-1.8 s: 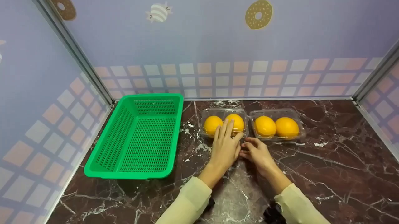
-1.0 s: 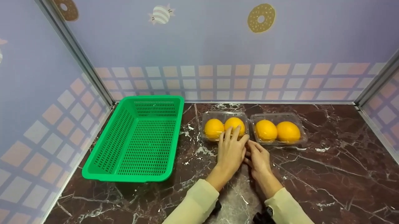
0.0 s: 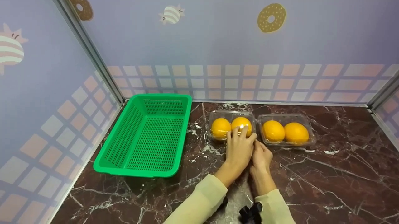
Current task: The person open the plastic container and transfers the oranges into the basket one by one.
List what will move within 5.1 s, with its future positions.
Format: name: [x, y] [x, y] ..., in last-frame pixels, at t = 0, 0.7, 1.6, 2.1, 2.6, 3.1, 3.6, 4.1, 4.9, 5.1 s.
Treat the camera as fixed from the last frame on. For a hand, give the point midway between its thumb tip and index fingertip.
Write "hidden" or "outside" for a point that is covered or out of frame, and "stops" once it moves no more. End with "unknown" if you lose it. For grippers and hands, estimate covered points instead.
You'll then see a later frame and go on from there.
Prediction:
left hand: [251, 136] [250, 135] [240, 131] [225, 130] [216, 129] [212, 134] stops
right hand: [249, 139] [250, 138] [251, 137] [253, 136] [254, 136] [254, 136] [253, 136] [251, 138] [230, 140] [223, 139]

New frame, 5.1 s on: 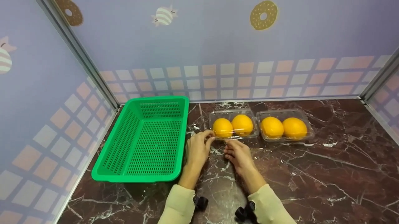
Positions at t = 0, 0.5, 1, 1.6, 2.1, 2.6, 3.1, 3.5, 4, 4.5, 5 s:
left hand: [213, 134] [212, 134] [212, 134] [212, 133] [212, 134] [212, 134] [212, 133] [212, 131] [209, 125] [211, 130] [212, 131]
right hand: [222, 139] [212, 137] [212, 137] [213, 136] [211, 137] [212, 137] [213, 138] [213, 137] stops

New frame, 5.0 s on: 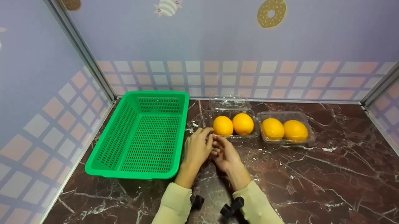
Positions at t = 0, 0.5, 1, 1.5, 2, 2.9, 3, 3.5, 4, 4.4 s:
right hand: [213, 133] [219, 136] [218, 136] [216, 136] [221, 138] [231, 139] [233, 141] [239, 143] stops

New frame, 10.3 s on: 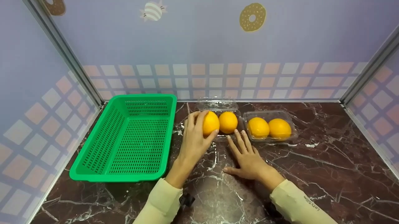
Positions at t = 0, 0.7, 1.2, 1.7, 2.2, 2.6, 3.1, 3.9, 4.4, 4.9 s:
orange: [208, 123] [187, 129] [161, 131] [146, 146] [149, 151] [151, 153] [151, 157] [151, 159] [147, 158] [144, 159]
left hand: [211, 118] [190, 125] [164, 126] [149, 141] [152, 145] [153, 147] [154, 152] [157, 156] [157, 151] [162, 145]

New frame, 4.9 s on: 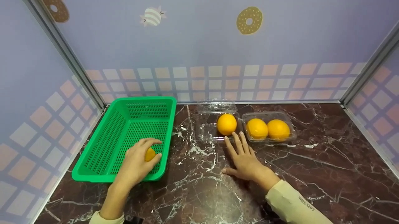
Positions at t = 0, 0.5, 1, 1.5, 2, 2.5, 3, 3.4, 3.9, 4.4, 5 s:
orange: [227, 124] [227, 124] [227, 124] [227, 124] [227, 124] [227, 124] [228, 123] [228, 123] [228, 122] [225, 123] [219, 124]
left hand: [161, 147] [195, 146] [218, 144] [227, 138] [230, 133] [232, 125] [234, 122] [236, 119] [236, 117] [231, 119] [225, 122]

